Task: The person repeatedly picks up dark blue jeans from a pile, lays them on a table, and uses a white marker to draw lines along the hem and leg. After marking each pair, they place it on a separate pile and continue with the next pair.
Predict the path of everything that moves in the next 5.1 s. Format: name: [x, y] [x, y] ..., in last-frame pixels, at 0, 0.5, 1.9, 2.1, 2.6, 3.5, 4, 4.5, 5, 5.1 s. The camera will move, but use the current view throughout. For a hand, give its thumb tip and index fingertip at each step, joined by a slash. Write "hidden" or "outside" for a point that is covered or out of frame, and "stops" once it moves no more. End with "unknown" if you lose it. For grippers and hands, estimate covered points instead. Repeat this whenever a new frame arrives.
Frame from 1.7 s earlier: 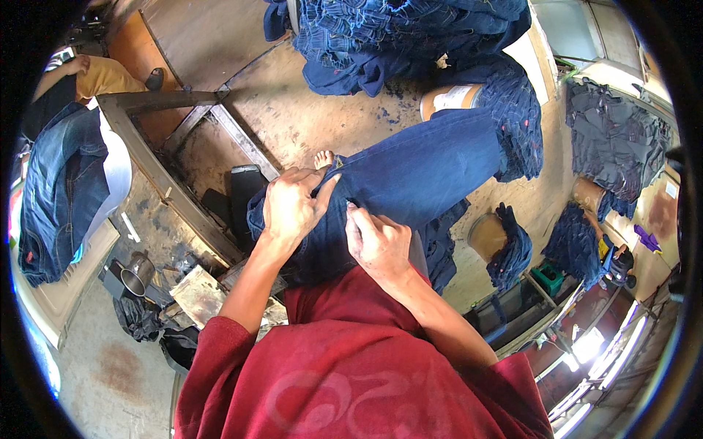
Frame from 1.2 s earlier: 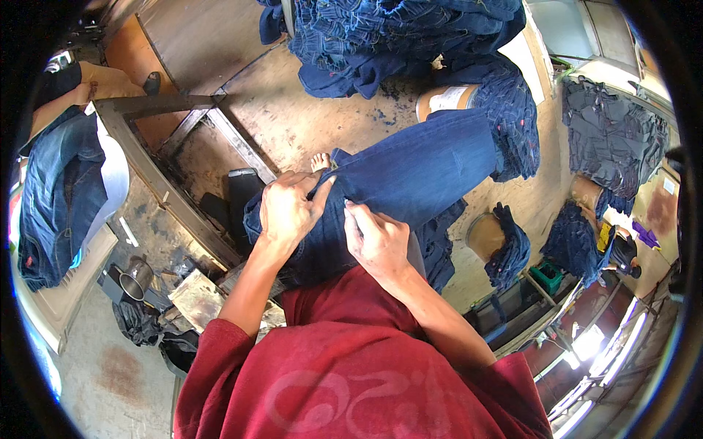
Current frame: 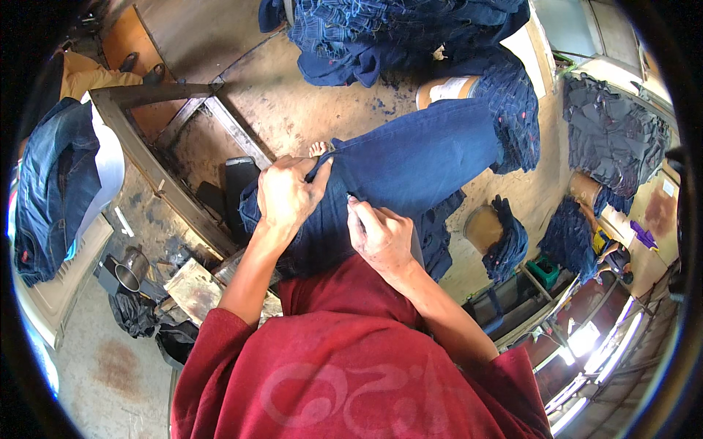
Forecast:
dark blue jeans: [382, 177] [384, 175] [383, 174] [383, 175] [380, 178] [374, 182] [382, 188] [380, 196] stops
small white marker tool: [351, 200] [357, 204] [357, 199] [358, 202] [414, 200] [450, 229] [444, 243] [427, 256] [415, 260] [417, 261]
left hand: [326, 164]/[313, 166] [335, 169]/[315, 159] [335, 157]/[317, 152] [336, 157]/[317, 152] [297, 197]/[253, 187] [290, 266]/[293, 244] [333, 274]/[332, 234] [332, 284]/[332, 242] [334, 288]/[336, 244] [335, 287]/[337, 245]
right hand: [355, 212]/[356, 209] [359, 213]/[360, 210] [358, 210]/[359, 203] [358, 209]/[358, 202] [410, 207]/[412, 198] [446, 233]/[447, 226] [441, 246]/[443, 240] [422, 260]/[426, 253] [412, 264]/[415, 257] [413, 266]/[416, 259]

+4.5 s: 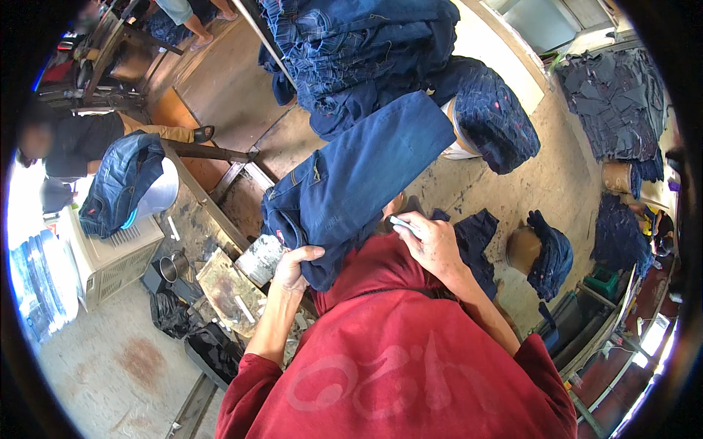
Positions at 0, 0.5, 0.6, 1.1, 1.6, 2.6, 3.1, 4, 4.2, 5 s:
small white marker tool: [402, 224] [393, 231] [394, 231] [390, 230] [381, 222] [334, 228] [352, 224] [424, 158] [416, 149] [409, 156]
left hand: [318, 254]/[323, 227] [318, 255]/[323, 225] [319, 255]/[325, 227] [315, 258]/[322, 239] [315, 260]/[319, 241] [318, 262]/[319, 248] [312, 268]/[312, 243] [250, 231]/[233, 228] [313, 200]/[295, 196] [364, 175]/[356, 171]
right hand: [397, 228]/[400, 221] [391, 235]/[393, 228] [391, 236]/[393, 229] [388, 234]/[389, 227] [381, 225]/[381, 218] [334, 233]/[342, 235] [342, 233]/[354, 236] [410, 164]/[421, 157] [406, 151]/[416, 150] [395, 157]/[395, 164]

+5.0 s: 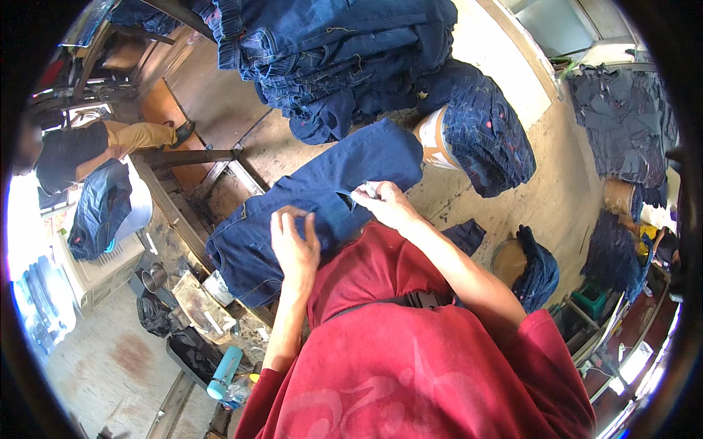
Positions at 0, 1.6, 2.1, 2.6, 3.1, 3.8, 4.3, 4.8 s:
small white marker tool: [368, 192] [378, 202] [390, 190] [358, 206] [344, 216] [364, 216] [351, 224] [354, 205]
left hand: [314, 216]/[306, 211] [342, 212]/[345, 220] [340, 233]/[336, 194] [331, 247]/[336, 187] [331, 246]/[340, 189] [333, 243]/[343, 186] stops
right hand: [351, 195]/[353, 199] [365, 201]/[380, 207] [381, 201]/[387, 197] [358, 231]/[361, 216] [350, 230]/[352, 219] [361, 238]/[362, 221] [355, 235]/[355, 219] [352, 225]/[352, 212]

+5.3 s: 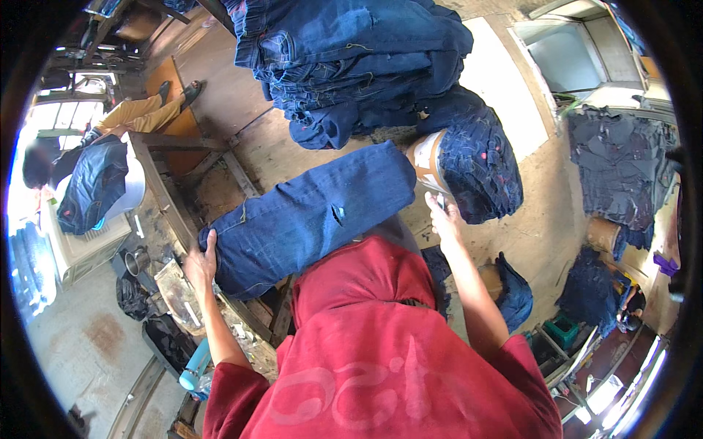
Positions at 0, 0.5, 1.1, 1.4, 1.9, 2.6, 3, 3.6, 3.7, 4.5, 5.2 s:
dark blue jeans: [310, 219] [337, 198] [332, 200] [360, 188] [334, 187] [309, 218] [311, 217] [302, 204] [303, 201] [303, 211] [303, 211]
small white marker tool: [442, 202] [462, 151] [441, 162] [469, 205] [360, 237] [423, 215] [430, 183] [293, 202] [294, 202] [306, 226] [312, 224]
left hand: [214, 225]/[205, 225] [279, 257]/[236, 255] [300, 264]/[277, 269] [374, 218]/[373, 206] [259, 199]/[278, 185] [217, 261]/[184, 246] [321, 163]/[316, 174] [313, 151]/[305, 144] stops
right hand: [424, 193]/[428, 199] [447, 150]/[453, 162] [430, 154]/[432, 164] [451, 187]/[458, 204] [350, 244]/[359, 231] [423, 174]/[422, 193] [420, 186]/[426, 184] [295, 210]/[293, 205] [297, 211]/[295, 209] [307, 236]/[303, 224] [315, 232]/[310, 228]

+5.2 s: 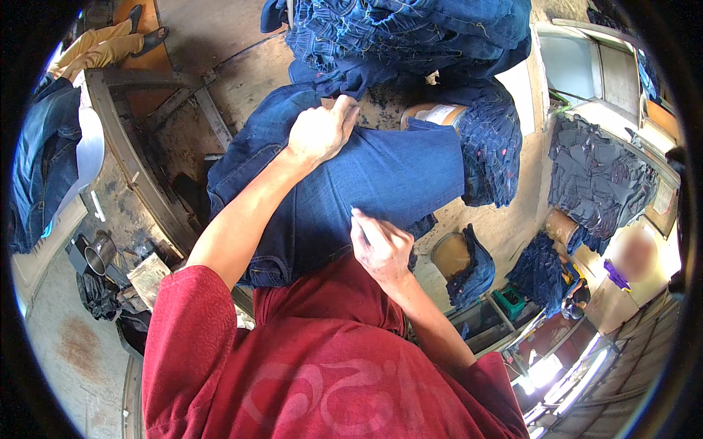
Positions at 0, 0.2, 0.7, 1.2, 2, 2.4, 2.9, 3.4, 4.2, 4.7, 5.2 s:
dark blue jeans: [336, 189] [336, 189] [336, 190] [337, 190] [333, 177] [329, 164] [323, 171] [322, 172] [303, 164] [465, 140] hidden
small white marker tool: [356, 212] [351, 208] [356, 217] [357, 210] [382, 201] [394, 196] [404, 211] [406, 215] [448, 170] [570, 192] [657, 178]
left hand: [357, 112]/[349, 106] [356, 112]/[348, 106] [356, 113]/[348, 106] [357, 112]/[348, 107] [320, 220]/[316, 213] [345, 228]/[337, 217] [364, 228]/[360, 231] [346, 249]/[353, 242] [212, 187]/[195, 184] [499, 146]/[494, 124] unknown
right hand: [358, 221]/[356, 218] [354, 220]/[354, 216] [360, 222]/[358, 219] [357, 219]/[358, 218] [362, 194]/[372, 192] [383, 197]/[385, 197] [382, 212]/[385, 209] [384, 217]/[385, 213] [441, 156]/[438, 162] [574, 176]/[569, 174] [670, 175]/[664, 160]

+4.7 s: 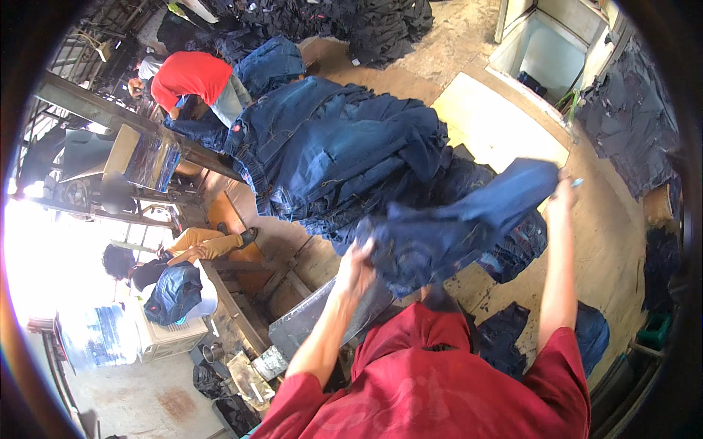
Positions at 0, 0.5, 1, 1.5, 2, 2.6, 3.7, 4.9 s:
dark blue jeans: [450, 233] [363, 29] [322, 141] stops
small white marker tool: [576, 183] [570, 45] [511, 214] hidden hidden [446, 289] [529, 173] [486, 176]
dark blue jeans: [516, 247] [516, 247] [503, 212] [523, 187] [451, 201] [351, 307] [365, 285] [377, 277]
left hand: [370, 238]/[375, 224] [218, 44]/[232, 35] [252, 280]/[235, 270] [405, 252]/[405, 241] [389, 180]/[419, 179] [265, 328]/[280, 322] [417, 281]/[406, 257] [345, 314]/[324, 296]
right hand: [563, 166]/[561, 170] [559, 18]/[548, 20] [512, 231]/[515, 213] [536, 174]/[547, 168] [428, 252]/[438, 238] [422, 282]/[430, 284] [498, 158]/[507, 162] [448, 189]/[461, 185]

